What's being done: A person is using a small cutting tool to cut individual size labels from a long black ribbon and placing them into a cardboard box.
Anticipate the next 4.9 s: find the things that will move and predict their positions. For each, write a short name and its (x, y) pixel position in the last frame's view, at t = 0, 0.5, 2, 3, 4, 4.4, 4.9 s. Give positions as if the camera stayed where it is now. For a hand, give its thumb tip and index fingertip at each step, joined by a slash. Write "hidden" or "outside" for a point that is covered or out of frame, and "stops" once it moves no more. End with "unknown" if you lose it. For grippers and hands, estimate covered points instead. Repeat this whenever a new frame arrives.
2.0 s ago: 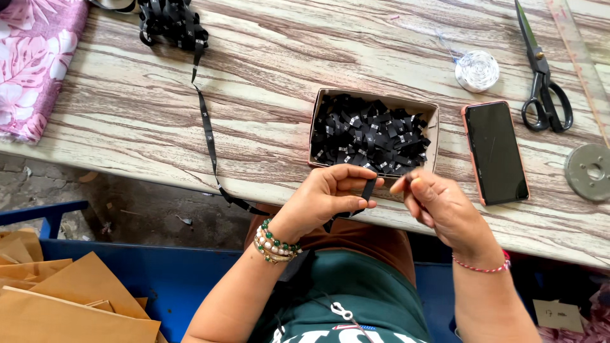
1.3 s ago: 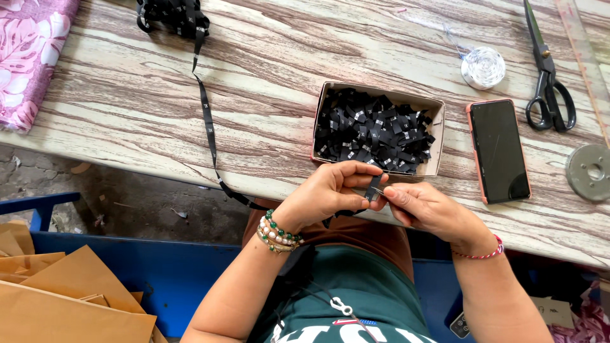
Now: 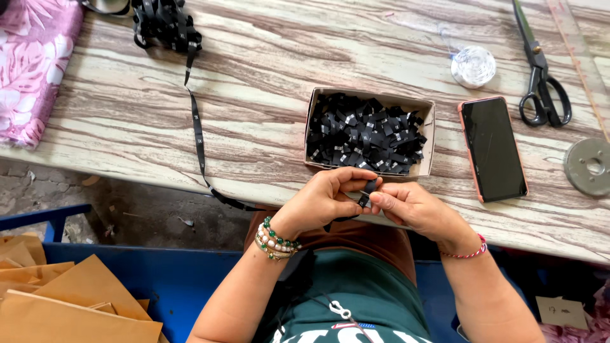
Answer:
long black label ribbon: (199, 141) (200, 141) (210, 145) (214, 139) (234, 135) stops
small thread snips: (370, 195) (393, 180) (374, 201) (395, 191) (409, 173) (405, 174) (401, 178)
left hand: (362, 212)/(378, 174) (357, 196)/(365, 125) (364, 215)/(379, 182) (369, 206)/(373, 144) (372, 203)/(381, 170) (380, 210)/(383, 180) (379, 215)/(382, 184)
right hand: (372, 193)/(379, 220) (392, 186)/(383, 191) (376, 192)/(392, 224) (396, 190)/(387, 200) (391, 185)/(393, 184) (386, 183)/(388, 184) (382, 187)/(384, 188)

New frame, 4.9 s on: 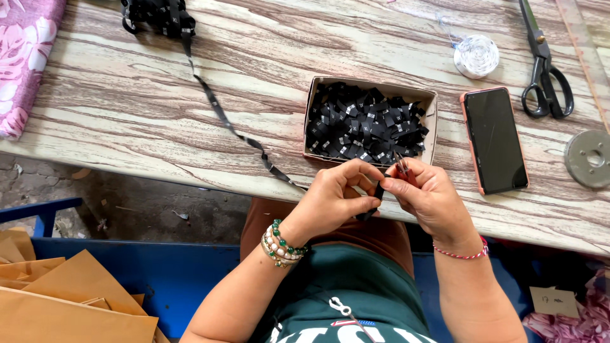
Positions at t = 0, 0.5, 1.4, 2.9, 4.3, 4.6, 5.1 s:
small thread snips: (403, 169) (408, 168) (394, 195) (387, 204) (380, 200) (394, 198) (399, 181)
left hand: (380, 206)/(383, 175) (372, 206)/(384, 185) (368, 204)/(374, 177) (371, 217)/(384, 185) (375, 202)/(388, 160) (363, 193)/(374, 130) (355, 178)/(365, 114)
right hand: (383, 178)/(385, 179) (392, 175)/(391, 178) (393, 199)/(385, 204) (393, 194)/(395, 227) (388, 191)/(395, 226) (399, 188)/(383, 205) (392, 188)/(383, 183)

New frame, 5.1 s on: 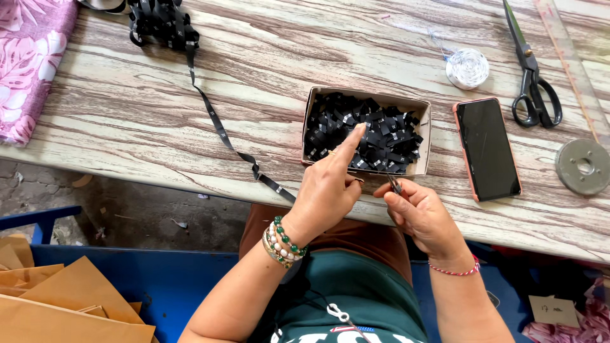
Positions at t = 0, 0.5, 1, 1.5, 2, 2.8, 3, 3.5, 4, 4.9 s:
long black label ribbon: (224, 136) (226, 136) (241, 128) (247, 123) (248, 123) (248, 123) (249, 124) stops
small thread snips: (396, 187) (390, 180) (406, 172) (400, 189) (380, 203) (376, 205) (376, 205) (374, 204) (376, 205) (397, 180)
left hand: (352, 183)/(361, 122) (361, 194)/(371, 131) (370, 206)/(381, 179) (371, 212)/(379, 175) (365, 218)/(378, 176) (364, 225)/(382, 182) (364, 223)/(382, 182) (365, 223)/(384, 182) (362, 222)/(380, 177) (368, 200)/(380, 144)
right hand: (389, 193)/(380, 189) (374, 190)/(374, 183) (387, 176)/(384, 176) (402, 190)/(393, 199) (381, 194)/(397, 231) (378, 198)/(394, 231) (379, 199)/(395, 232) (376, 202)/(390, 226) (379, 203)/(383, 223) (380, 191)/(380, 186)

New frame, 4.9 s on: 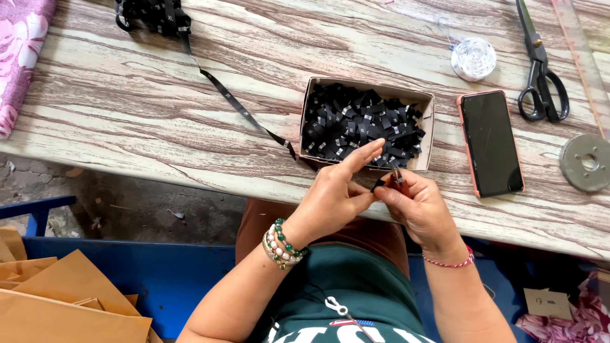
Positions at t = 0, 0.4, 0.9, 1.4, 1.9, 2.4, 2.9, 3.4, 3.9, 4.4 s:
small thread snips: (397, 177) (402, 170) (409, 168) (390, 206) (378, 206) (376, 204) (373, 203) (392, 190) (402, 176) (406, 173)
left hand: (367, 199)/(381, 141) (373, 207)/(384, 189) (373, 211)/(385, 179) (367, 216)/(383, 179) (368, 221)/(386, 185) (369, 220)/(388, 182) (369, 219)/(388, 182) (373, 203)/(371, 134) (368, 206)/(377, 166) (372, 210)/(385, 187)
right hand: (380, 188)/(380, 182) (386, 179)/(386, 179) (401, 176)/(389, 179) (397, 198)/(394, 225) (382, 199)/(397, 234) (377, 199)/(396, 230) (376, 200)/(391, 227) (390, 195)/(383, 200) (383, 186)/(384, 184) (394, 180)/(390, 182)

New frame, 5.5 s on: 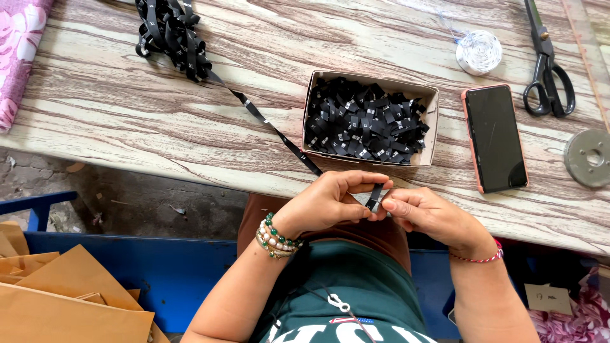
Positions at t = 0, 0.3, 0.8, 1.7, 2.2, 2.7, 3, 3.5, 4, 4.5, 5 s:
small thread snips: (380, 203) (378, 202) (400, 181) (404, 167) (387, 199) (377, 199) (373, 200) (381, 194) (401, 175) (406, 165) (400, 188)
left hand: (371, 214)/(391, 176) (371, 214)/(390, 178) (375, 190)/(390, 136) (372, 201)/(385, 181) (367, 207)/(384, 170) (368, 208)/(386, 171) (368, 209)/(387, 172) (370, 201)/(383, 152) (363, 184)/(375, 124) (374, 199)/(383, 169) (369, 204)/(382, 169)
right hand: (381, 196)/(401, 226) (377, 200)/(394, 224) (410, 178)/(402, 204) (388, 175)/(387, 176) (391, 193)/(398, 222) (380, 190)/(394, 223) (378, 198)/(382, 220) (390, 192)/(384, 212) (387, 183)/(381, 174) (386, 172)/(385, 170) (406, 184)/(393, 198)

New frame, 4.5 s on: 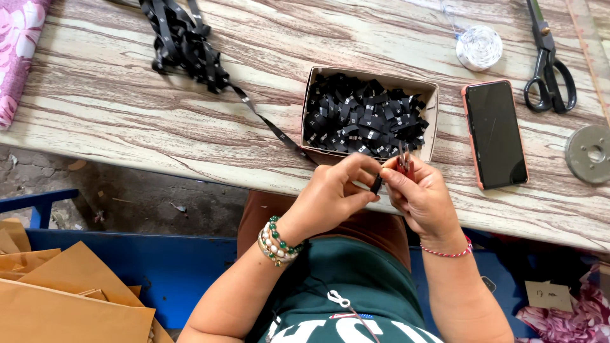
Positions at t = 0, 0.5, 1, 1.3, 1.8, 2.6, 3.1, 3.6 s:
small thread snips: (404, 162) (398, 186) (373, 193) (372, 193) (376, 187) (397, 173) (403, 170) (404, 175)
left hand: (372, 197)/(381, 166) (367, 201)/(380, 167) (364, 204)/(382, 168) (363, 203)/(382, 170) (362, 204)/(381, 164) (359, 183)/(374, 129) (370, 195)/(384, 143) (367, 198)/(383, 143)
right hand: (384, 169)/(384, 168) (405, 182)/(392, 195) (377, 183)/(393, 219) (377, 185)/(385, 215) (381, 185)/(379, 210) (386, 183)/(382, 179) (386, 178)/(384, 173) (386, 185)/(387, 184)

